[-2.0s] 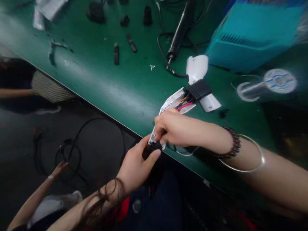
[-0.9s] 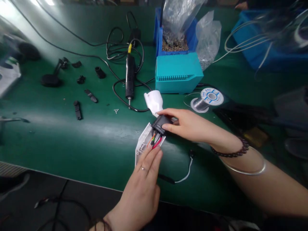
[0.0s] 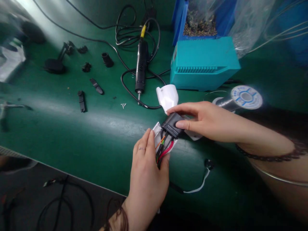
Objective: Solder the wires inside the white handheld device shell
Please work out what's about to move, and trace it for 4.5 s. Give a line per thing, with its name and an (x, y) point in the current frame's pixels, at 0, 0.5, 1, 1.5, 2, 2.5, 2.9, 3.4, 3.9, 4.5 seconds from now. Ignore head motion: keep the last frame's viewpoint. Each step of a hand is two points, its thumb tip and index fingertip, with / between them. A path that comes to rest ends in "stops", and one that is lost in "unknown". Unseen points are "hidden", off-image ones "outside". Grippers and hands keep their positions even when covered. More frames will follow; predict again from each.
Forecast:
white open handle shell half: (157, 142) (161, 141) (160, 139) (162, 139) (163, 139) (162, 140) (163, 140) (164, 141) (164, 142) (160, 145)
black plug with colored wires and cable: (167, 136) (171, 140) (169, 139) (170, 140) (171, 139) (170, 141) (169, 143) (170, 145) (170, 144) (172, 140)
left hand: (161, 151)/(154, 130) (160, 157)/(156, 132) (160, 156)/(156, 130) (160, 156)/(157, 130) (163, 157)/(160, 129) (163, 156)/(157, 131) (165, 159)/(160, 130) (164, 159)/(160, 130) (167, 154)/(158, 129) (166, 155)/(159, 132)
right hand: (175, 123)/(165, 116) (175, 130)/(169, 122) (170, 130)/(165, 123) (169, 132)/(167, 123) (170, 131)/(166, 123) (153, 122)/(166, 128) (152, 118)/(166, 129) (153, 118)/(168, 128) (153, 118)/(165, 126) (176, 135)/(164, 125)

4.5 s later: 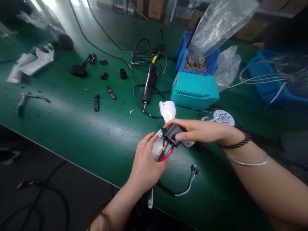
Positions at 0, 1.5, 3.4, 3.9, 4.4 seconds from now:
white open handle shell half: (158, 148) (161, 147) hidden hidden (125, 142)
black plug with colored wires and cable: (168, 144) (167, 151) hidden hidden (137, 139)
right hand: (172, 138)/(163, 131) (166, 125)/(174, 139) unknown

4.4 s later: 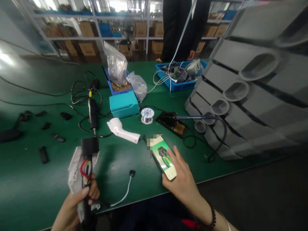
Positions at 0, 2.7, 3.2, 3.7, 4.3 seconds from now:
white open handle shell half: (76, 172) hidden hidden (72, 176) (78, 181)
black plug with colored wires and cable: (88, 164) hidden hidden (81, 166) (90, 164)
smartphone: (163, 157) (166, 160) (166, 161) (165, 159) (169, 140)
right hand: (167, 170)/(168, 149) (179, 174)/(175, 169) (178, 174)/(175, 171) (162, 177)/(172, 153) (171, 155)/(185, 141)

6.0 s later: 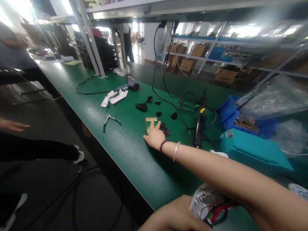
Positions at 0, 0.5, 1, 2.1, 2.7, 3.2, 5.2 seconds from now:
white open handle shell half: (203, 202) (196, 191) outside (210, 208) (202, 199) (208, 203) (197, 203)
black plug with colored wires and cable: (219, 210) (213, 192) outside (229, 198) (222, 192) (231, 197) (266, 228)
smartphone: (152, 126) (162, 128) stops
left hand: outside/(214, 227) outside/(205, 220) outside (222, 214)/(219, 225) (200, 191)/(214, 218) (201, 193)/(221, 227) unknown
right hand: (145, 137)/(153, 122) (193, 141)/(186, 128) outside/(271, 213) outside outside outside outside

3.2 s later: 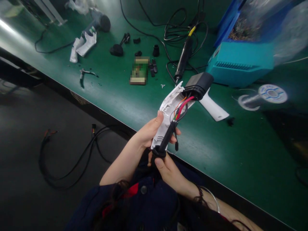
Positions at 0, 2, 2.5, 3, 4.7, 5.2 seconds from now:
white open handle shell half: (167, 112) (161, 116) (161, 116) (161, 116) hidden hidden
black plug with colored wires and cable: (187, 103) (205, 112) (208, 116) (201, 112) (168, 106) (173, 112)
right hand: (157, 158)/(150, 160) (155, 176)/(160, 174) (155, 183)/(162, 177) (154, 163)/(159, 166) (141, 151)/(139, 144) (142, 155)/(143, 135)

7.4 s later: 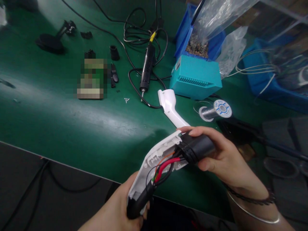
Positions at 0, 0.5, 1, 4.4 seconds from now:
white open handle shell half: (153, 160) (147, 154) (132, 149) (128, 143)
black plug with colored wires and cable: (171, 163) (164, 150) (148, 142) (131, 152)
left hand: (143, 211)/(148, 197) (140, 214)/(147, 188) (127, 191)/(126, 162) (120, 168)/(126, 165)
right hand: (200, 165)/(190, 138) (178, 148)/(172, 130) (158, 142)/(157, 124) (133, 148)/(134, 156)

